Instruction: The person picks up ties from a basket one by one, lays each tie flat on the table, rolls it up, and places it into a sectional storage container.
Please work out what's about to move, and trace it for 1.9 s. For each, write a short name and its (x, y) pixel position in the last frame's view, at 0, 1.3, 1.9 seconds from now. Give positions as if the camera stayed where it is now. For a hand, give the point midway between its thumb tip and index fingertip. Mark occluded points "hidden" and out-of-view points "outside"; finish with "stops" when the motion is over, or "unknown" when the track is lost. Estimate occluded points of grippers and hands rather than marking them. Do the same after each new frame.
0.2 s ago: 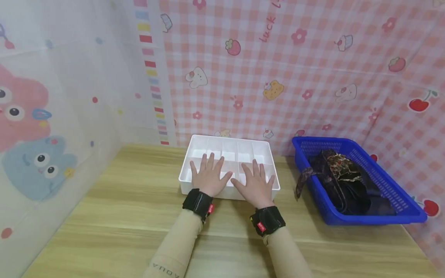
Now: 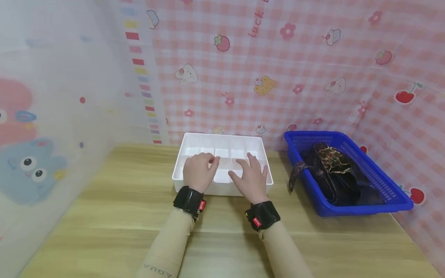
left hand: (216, 160) (203, 201) unknown
right hand: (231, 164) (357, 173) unknown

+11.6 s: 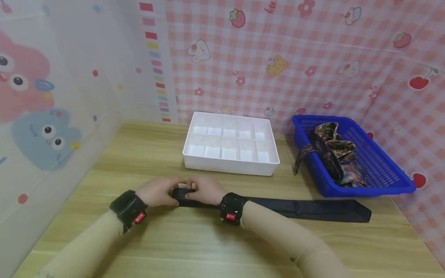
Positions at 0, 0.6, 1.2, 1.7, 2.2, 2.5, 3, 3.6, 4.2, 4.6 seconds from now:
dark navy tie: (268, 205) (277, 207) (280, 207) (273, 207) (281, 208) (288, 208) (278, 208) (207, 201) (217, 203) (212, 200)
left hand: (183, 190) (196, 182) (197, 190) (192, 186) (210, 187) (209, 194) (203, 198) (207, 184) (211, 201) (204, 199)
right hand: (189, 191) (193, 189) (208, 193) (200, 194) (209, 196) (220, 198) (214, 200) (208, 197) (225, 202) (218, 194)

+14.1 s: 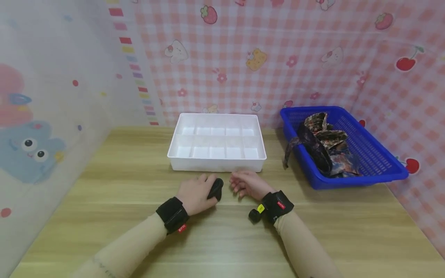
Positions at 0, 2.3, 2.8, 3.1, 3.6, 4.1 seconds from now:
dark navy tie: (216, 189) hidden (184, 140) (188, 141) (177, 149) (177, 149)
dark brown paisley tie: (315, 149) (309, 143) (302, 140) (306, 115) (257, 124) (230, 125)
left hand: (214, 185) (199, 138) (198, 139) (198, 140) (213, 135) (237, 156)
right hand: (230, 177) (310, 146) (300, 137) (303, 100) (263, 91) (245, 67)

